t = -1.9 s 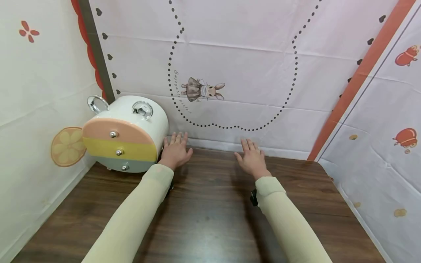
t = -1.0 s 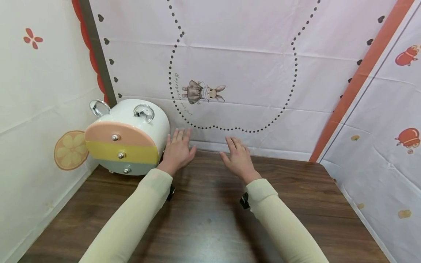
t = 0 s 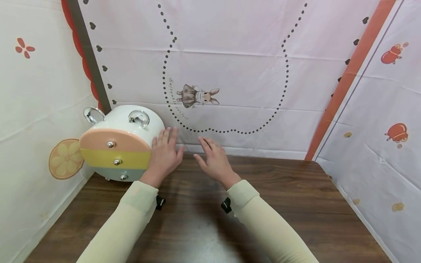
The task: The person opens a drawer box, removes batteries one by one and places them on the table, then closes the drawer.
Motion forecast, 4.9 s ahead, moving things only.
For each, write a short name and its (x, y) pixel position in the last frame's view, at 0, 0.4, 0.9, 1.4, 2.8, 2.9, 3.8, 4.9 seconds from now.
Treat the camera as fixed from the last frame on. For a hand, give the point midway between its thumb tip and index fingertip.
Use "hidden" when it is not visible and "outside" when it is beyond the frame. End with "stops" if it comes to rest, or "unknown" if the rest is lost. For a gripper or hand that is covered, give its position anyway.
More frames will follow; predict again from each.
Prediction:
left hand: (176, 137) (169, 136) (162, 134) (150, 129) (106, 134) (103, 135) (86, 142) (81, 143)
right hand: (194, 146) (185, 145) (177, 146) (171, 146) (157, 147) (156, 148) (148, 149) (149, 150)

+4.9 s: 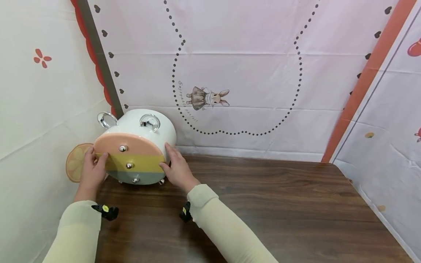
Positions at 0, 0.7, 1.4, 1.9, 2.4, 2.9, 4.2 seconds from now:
white round drawer box with ears: (136, 147) (139, 147) (155, 148) (169, 147) (185, 146) (196, 146) (226, 144)
peach drawer with silver knob: (127, 145) (132, 145) (152, 146) (167, 145) (185, 145) (196, 144) (226, 143)
left hand: (95, 146) (100, 149) (119, 150) (136, 151) (153, 151) (165, 150) (196, 151)
right hand: (159, 152) (166, 153) (184, 153) (199, 153) (214, 152) (225, 153) (255, 156)

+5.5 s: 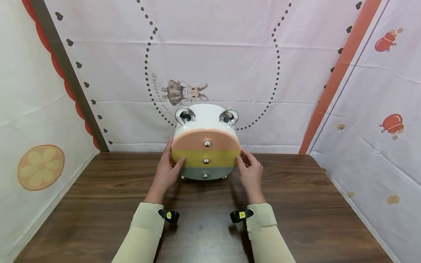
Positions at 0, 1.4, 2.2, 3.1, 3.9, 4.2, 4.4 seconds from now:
right hand: (236, 152) (238, 149) (222, 149) (209, 146) (202, 145) stops

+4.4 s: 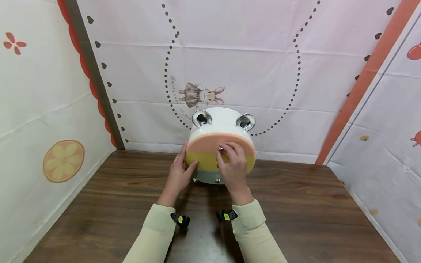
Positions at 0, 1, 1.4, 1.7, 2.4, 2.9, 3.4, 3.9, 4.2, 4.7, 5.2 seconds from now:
peach drawer with silver knob: (220, 144) (221, 146) (221, 150) (222, 153) (222, 160) (222, 162) stops
red battery: hidden hidden (236, 136) (237, 138) (239, 146) (240, 148) (240, 149) (241, 152) stops
right hand: (215, 148) (216, 152) (216, 158) (218, 162) (219, 175) (218, 180) (217, 186) (215, 189) (215, 190) (222, 189) (237, 174)

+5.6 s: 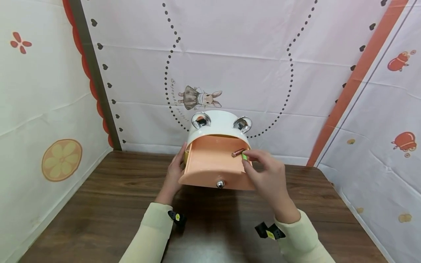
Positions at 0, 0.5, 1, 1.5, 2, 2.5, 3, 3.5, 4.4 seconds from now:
red battery: (238, 152) (238, 152) (238, 152) (238, 152) (236, 153) (234, 154) (232, 152) (238, 149) (255, 146)
right hand: (241, 158) (240, 152) (237, 150) (231, 153) (231, 155) (232, 157) (226, 154) (230, 151) (245, 147)

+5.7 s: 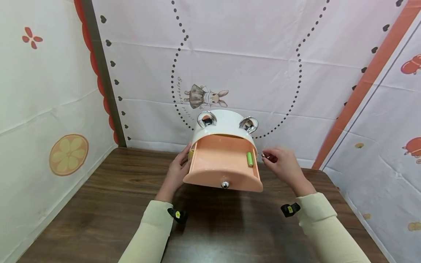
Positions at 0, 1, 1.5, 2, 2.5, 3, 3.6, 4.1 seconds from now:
red battery: (268, 156) (267, 163) (264, 167) (263, 169) hidden hidden hidden hidden
right hand: (261, 157) (259, 164) (256, 169) (255, 172) (255, 175) (255, 179) (254, 183) (255, 184)

